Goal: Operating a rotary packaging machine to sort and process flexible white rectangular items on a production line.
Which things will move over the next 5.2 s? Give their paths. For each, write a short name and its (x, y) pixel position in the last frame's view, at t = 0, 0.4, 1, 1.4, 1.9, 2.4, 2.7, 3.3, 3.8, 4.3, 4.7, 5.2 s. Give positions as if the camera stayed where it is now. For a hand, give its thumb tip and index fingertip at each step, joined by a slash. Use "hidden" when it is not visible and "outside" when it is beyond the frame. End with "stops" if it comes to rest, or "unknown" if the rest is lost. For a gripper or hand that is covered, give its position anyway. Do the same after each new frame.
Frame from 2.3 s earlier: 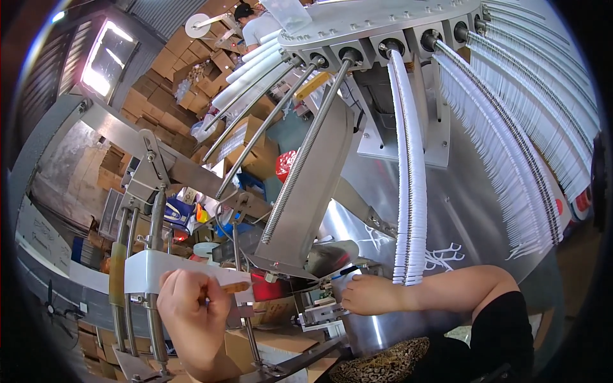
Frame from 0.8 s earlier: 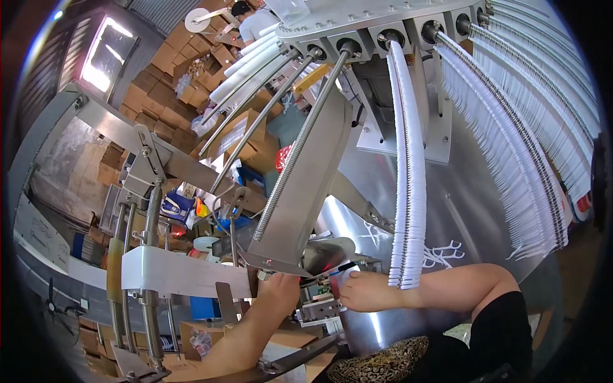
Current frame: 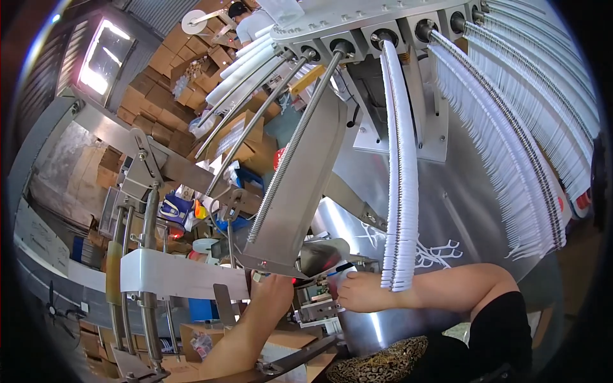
orange-handled screwdriver: hidden hidden (217, 272) hidden hidden hidden hidden (225, 269) (234, 278) (246, 274) stops
left hand: (288, 284)/(289, 279) (250, 270)/(248, 267) (192, 264)/(189, 268) (281, 278)/(283, 272) (290, 287)/(286, 280) (290, 280)/(289, 275) (259, 276)/(265, 274) (198, 257)/(201, 260) (207, 268)/(210, 271) (231, 262)/(225, 265) (230, 255)/(223, 256) (242, 252)/(233, 252)
right hand: (350, 301)/(351, 299) (350, 301)/(351, 298) (349, 302)/(352, 298) (350, 301)/(351, 299) (352, 302)/(353, 299) (348, 302)/(350, 301) (351, 303)/(350, 298) (350, 303)/(347, 296) (333, 304)/(326, 287) (332, 309)/(333, 289) (333, 307)/(337, 288) (327, 304)/(338, 290)

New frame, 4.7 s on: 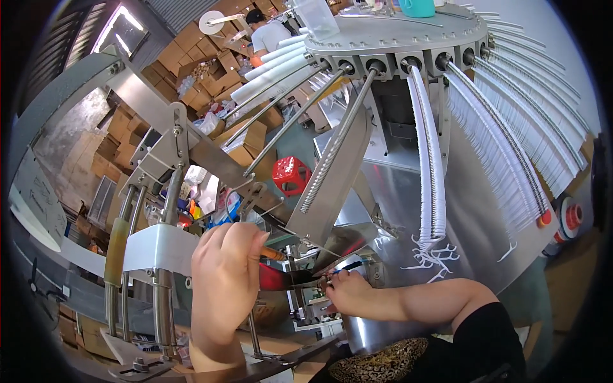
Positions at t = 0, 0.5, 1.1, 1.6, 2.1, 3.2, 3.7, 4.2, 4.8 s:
orange-handled screwdriver: (273, 254) (279, 255) (276, 262) (278, 272) (275, 296) hidden hidden hidden hidden
pile of loose white floss picks: (434, 259) (434, 259) (434, 259) (434, 259) (434, 259) (430, 248) (446, 239) stops
left hand: (261, 236)/(253, 237) (275, 233)/(266, 233) (272, 245)/(262, 248) (269, 262)/(262, 268) (260, 283)/(250, 290) (257, 258)/(255, 260) (296, 276)/(292, 275) (296, 278)/(292, 276) (301, 274)/(298, 271)
right hand: (333, 308)/(337, 289) (329, 304)/(339, 291) (326, 301)/(336, 292) (328, 300)/(337, 292) (344, 304)/(346, 299) (429, 257)/(429, 242) (378, 277)/(376, 268) (380, 278)/(383, 273) (379, 281)/(383, 273)

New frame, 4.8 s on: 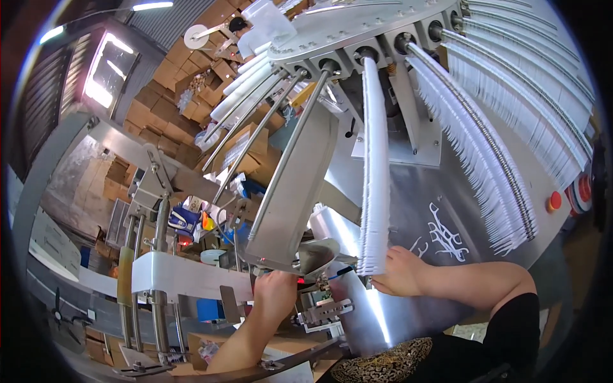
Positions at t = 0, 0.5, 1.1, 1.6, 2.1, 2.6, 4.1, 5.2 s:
left hand: (297, 281)/(294, 278) (266, 273)/(265, 272) (287, 282)/(288, 278) (294, 284)/(294, 282) (249, 276)/(248, 267) (291, 283)/(290, 278) (292, 284)/(295, 278) (257, 283)/(255, 278)

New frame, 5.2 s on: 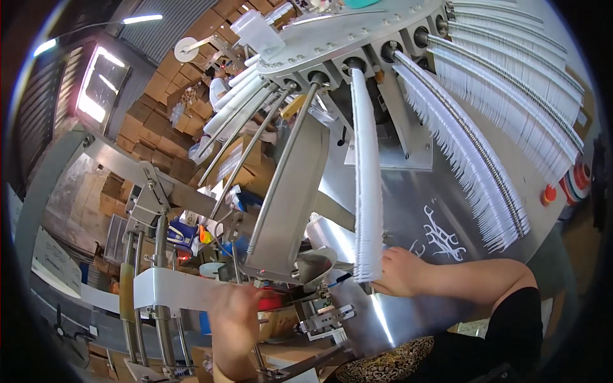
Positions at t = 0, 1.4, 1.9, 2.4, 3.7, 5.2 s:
left hand: (259, 292)/(257, 288) (253, 374)/(261, 356) (265, 319)/(272, 311) (143, 278)/(139, 267) (323, 198)/(324, 189) (329, 202)/(328, 188)
right hand: (377, 284)/(376, 275) (315, 359)/(309, 341) (360, 342)/(343, 323) outside/(363, 370) (290, 309)/(302, 314) (362, 272)/(367, 275)

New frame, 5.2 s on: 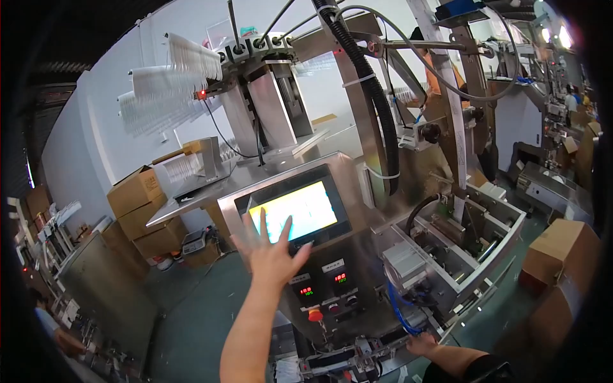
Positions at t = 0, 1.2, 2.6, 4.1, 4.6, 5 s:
left hand: (306, 241)/(289, 219) (313, 240)/(295, 218) (314, 245)/(301, 224) outside (377, 330)/(353, 320) (363, 320)/(336, 309)
right hand: (407, 345)/(411, 339) (410, 339)/(415, 338) (391, 353)/(390, 350) (397, 377)/(395, 374) outside outside/(445, 376)

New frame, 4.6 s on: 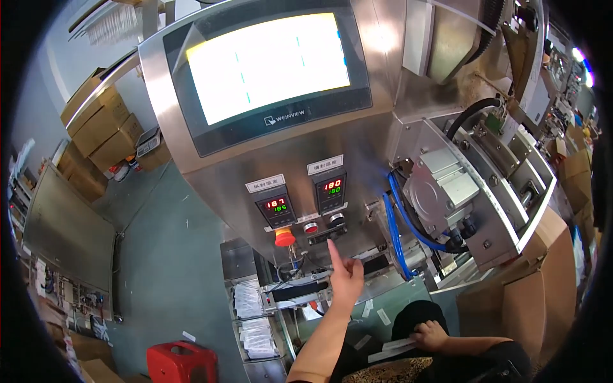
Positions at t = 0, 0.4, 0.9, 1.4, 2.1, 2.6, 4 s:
long white packet strips: (395, 349) (400, 336) (399, 343) (411, 348) (421, 354) stops
left hand: (360, 261)/(331, 243) (344, 245)/(311, 228) (386, 285)/(381, 271) (398, 264)/(396, 253) (398, 260)/(403, 247) (398, 263)/(398, 248) (400, 258)/(398, 250)
right hand: (415, 344)/(411, 335) (421, 333)/(418, 323) (421, 334)/(417, 328) (427, 341)/(422, 335) (426, 348)/(420, 345) stops

